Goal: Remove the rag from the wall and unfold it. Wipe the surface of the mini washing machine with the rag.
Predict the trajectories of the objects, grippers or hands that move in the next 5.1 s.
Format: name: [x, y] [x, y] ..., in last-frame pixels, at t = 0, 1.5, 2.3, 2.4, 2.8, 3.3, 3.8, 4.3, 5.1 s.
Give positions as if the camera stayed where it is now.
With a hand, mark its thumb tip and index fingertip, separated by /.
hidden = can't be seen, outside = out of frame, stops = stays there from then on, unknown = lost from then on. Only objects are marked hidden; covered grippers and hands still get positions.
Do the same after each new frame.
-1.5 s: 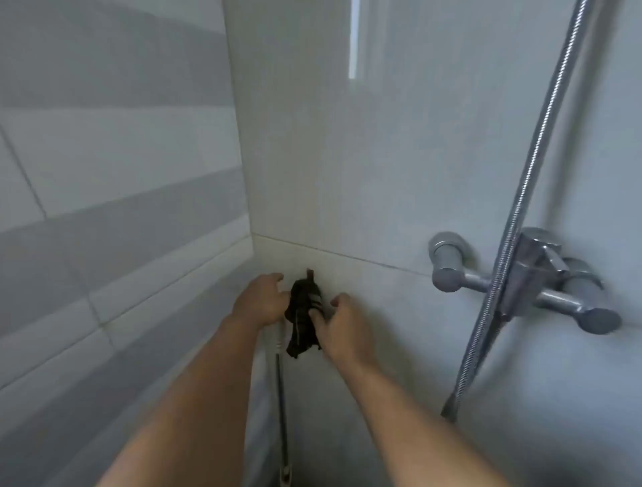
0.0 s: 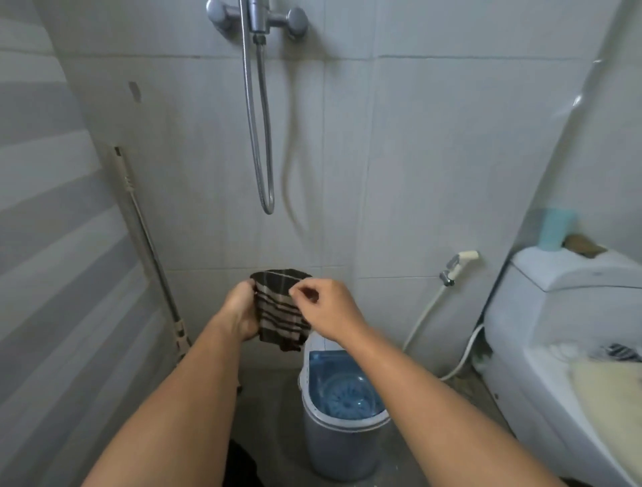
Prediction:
dark plaid rag: [281, 309] [366, 328] [351, 327] [353, 327] [354, 339] [367, 369] [361, 367] [316, 328] [313, 334]
left hand: [258, 284]/[285, 293] [354, 315]/[350, 296] [343, 300]/[340, 304] [342, 303]/[340, 305] [347, 308]/[346, 315] [359, 320]/[363, 336] [316, 330]/[327, 346] [297, 366]/[300, 371] [301, 374]/[305, 375]
right hand: [290, 293]/[290, 294] [365, 322]/[360, 316] [354, 316]/[351, 306] [359, 316]/[358, 305] [356, 319]/[352, 308] [371, 346]/[356, 352] [361, 354]/[351, 356] [311, 329]/[315, 321] [315, 343]/[315, 330]

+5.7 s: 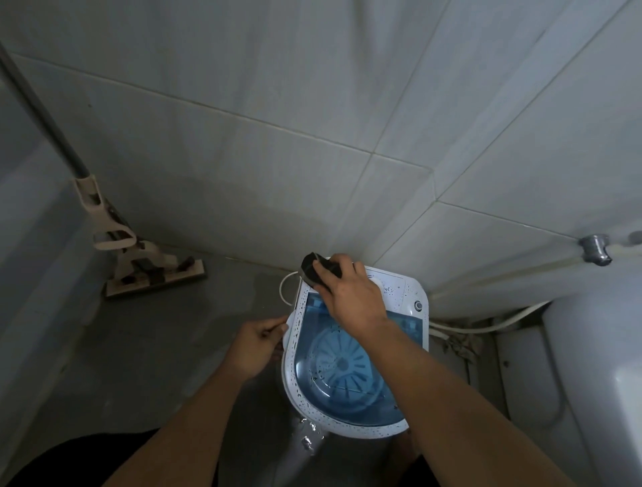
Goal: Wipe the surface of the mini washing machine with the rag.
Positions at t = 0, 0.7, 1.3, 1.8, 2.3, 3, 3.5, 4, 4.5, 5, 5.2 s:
dark plaid rag: [320, 269] [326, 259] [318, 273] [336, 259] [326, 267] [360, 265] [400, 265] [402, 305] [396, 318] [429, 293] [427, 292]
right hand: [317, 288]/[319, 265] [324, 272]/[325, 249] [318, 284]/[316, 263] [333, 273]/[336, 250] [325, 281]/[325, 259] [355, 281]/[362, 261] [396, 274]/[401, 258] [403, 321]/[397, 297] [397, 334]/[390, 310] [425, 297]/[432, 285] [425, 299]/[431, 284]

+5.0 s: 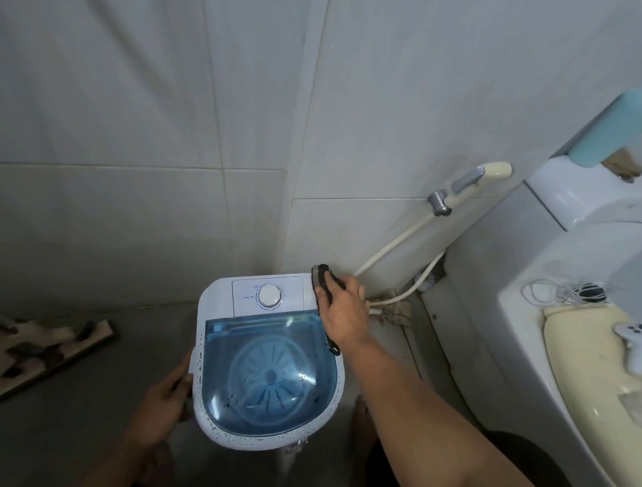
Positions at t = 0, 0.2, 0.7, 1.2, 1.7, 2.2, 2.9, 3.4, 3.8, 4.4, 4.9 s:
dark plaid rag: [325, 282] [323, 281] [332, 305] [337, 310] [350, 312] [344, 341] [345, 362] [342, 345] [342, 350] [301, 419] [212, 417]
left hand: [191, 373]/[198, 351] [192, 373]/[198, 350] [191, 373]/[199, 351] [192, 374]/[199, 350] [191, 372]/[197, 350] [191, 370]/[198, 348] [194, 376]/[206, 350] [192, 363]/[205, 337] [194, 360]/[203, 336] stops
right hand: [321, 287]/[328, 273] [322, 289]/[326, 272] [331, 302]/[334, 287] [337, 297]/[333, 285] [345, 309]/[344, 289] [336, 343]/[342, 324] [340, 368]/[348, 346] [339, 350]/[347, 332] [338, 357]/[345, 336] [295, 445]/[296, 412] [209, 444]/[208, 412]

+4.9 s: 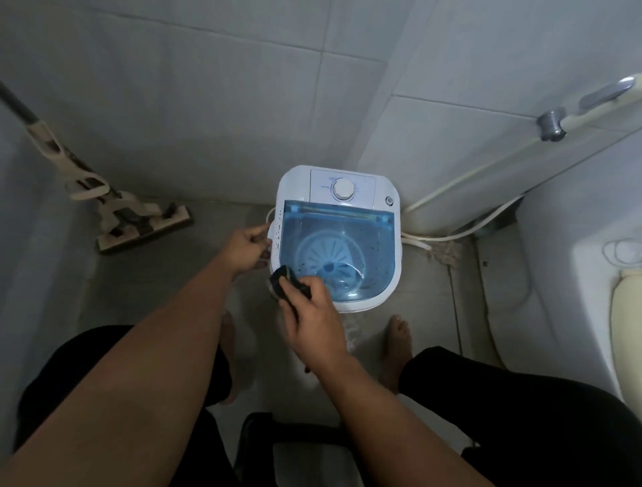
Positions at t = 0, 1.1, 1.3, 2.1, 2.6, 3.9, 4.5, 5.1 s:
dark plaid rag: [287, 286] [287, 173] [284, 205] [289, 259] [325, 236] [375, 274] [396, 250] [407, 269]
right hand: [284, 304]/[283, 282] [286, 181]/[284, 170] [287, 218]/[280, 203] [296, 275]/[284, 255] [323, 254]/[322, 232] [365, 290]/[368, 268] [389, 259]/[395, 241] [400, 278]/[409, 258]

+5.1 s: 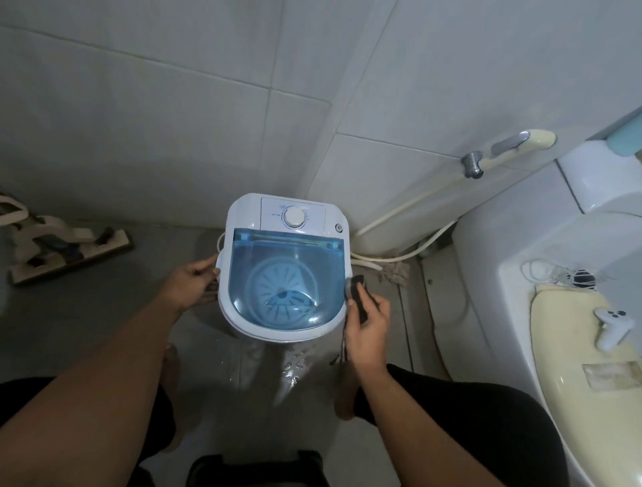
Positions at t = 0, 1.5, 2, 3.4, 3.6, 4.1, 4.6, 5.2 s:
dark plaid rag: [356, 295] [229, 229] [242, 201] [235, 229] [251, 195] [236, 217] [235, 226] [236, 237]
right hand: [350, 304]/[357, 285] [231, 243]/[227, 225] [238, 214]/[244, 198] [230, 241]/[233, 221] [242, 191]/[250, 181] [220, 187]/[225, 195] [226, 232]/[233, 220] [234, 244]/[241, 224]

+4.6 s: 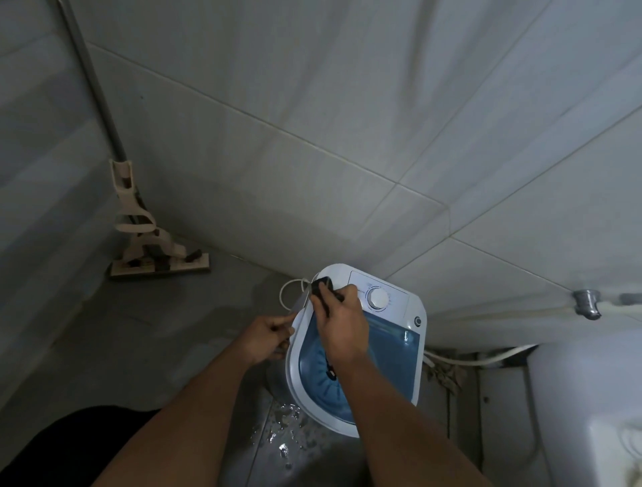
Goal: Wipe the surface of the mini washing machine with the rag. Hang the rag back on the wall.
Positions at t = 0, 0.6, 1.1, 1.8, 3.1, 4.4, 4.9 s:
dark plaid rag: [324, 292] [322, 303] [331, 276] [290, 359] [594, 470] hidden hidden
left hand: [292, 329]/[302, 314] [292, 329]/[303, 315] [294, 332]/[301, 318] [291, 333]/[301, 321] outside unknown
right hand: [315, 297]/[322, 285] [319, 311]/[329, 292] [327, 284]/[334, 271] [288, 372]/[286, 352] outside unknown

